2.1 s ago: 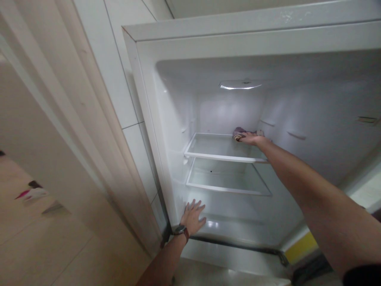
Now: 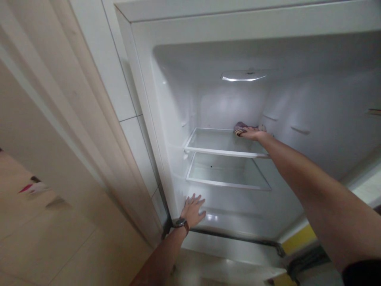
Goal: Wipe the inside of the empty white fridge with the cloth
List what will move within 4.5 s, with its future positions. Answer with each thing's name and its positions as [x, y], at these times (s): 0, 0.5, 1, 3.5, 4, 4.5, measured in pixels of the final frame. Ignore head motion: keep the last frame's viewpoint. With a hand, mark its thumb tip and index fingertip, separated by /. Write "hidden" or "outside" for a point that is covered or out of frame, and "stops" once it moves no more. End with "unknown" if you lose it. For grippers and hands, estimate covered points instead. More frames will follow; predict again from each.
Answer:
purple-brown patterned cloth: [244, 130] [224, 133] [198, 139] [252, 140] [252, 141] hidden

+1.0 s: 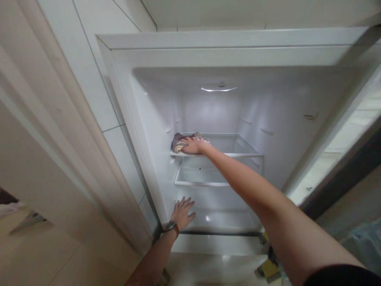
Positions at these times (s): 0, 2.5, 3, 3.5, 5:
purple-brown patterned cloth: [183, 143] [232, 142] [231, 142] hidden hidden
right hand: [182, 149]/[181, 141] [222, 149]/[226, 140] [221, 148]/[226, 140] unknown

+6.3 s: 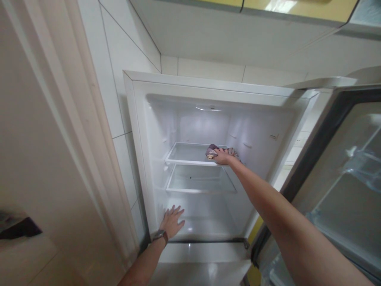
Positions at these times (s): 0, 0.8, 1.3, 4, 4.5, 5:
purple-brown patterned cloth: [218, 153] [218, 152] [218, 152] [218, 151] [166, 131] [174, 115]
right hand: [211, 156]/[213, 151] [211, 157]/[213, 151] [211, 157]/[213, 151] [212, 151]/[212, 149] [160, 135]/[164, 127] [170, 112]/[171, 108]

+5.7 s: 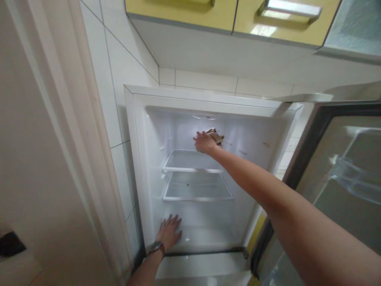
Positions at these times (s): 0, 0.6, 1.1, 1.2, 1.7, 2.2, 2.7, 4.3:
purple-brown patterned cloth: [214, 137] [247, 140] [248, 133] [249, 132] [253, 144] [227, 150] [204, 129] [214, 146]
right hand: [198, 144]/[198, 147] [223, 143]/[226, 143] unknown

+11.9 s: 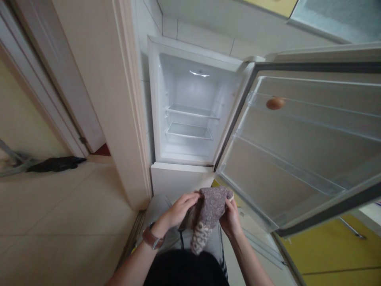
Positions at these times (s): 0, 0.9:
left hand: [198, 200]/[203, 196] [195, 189]/[199, 187]

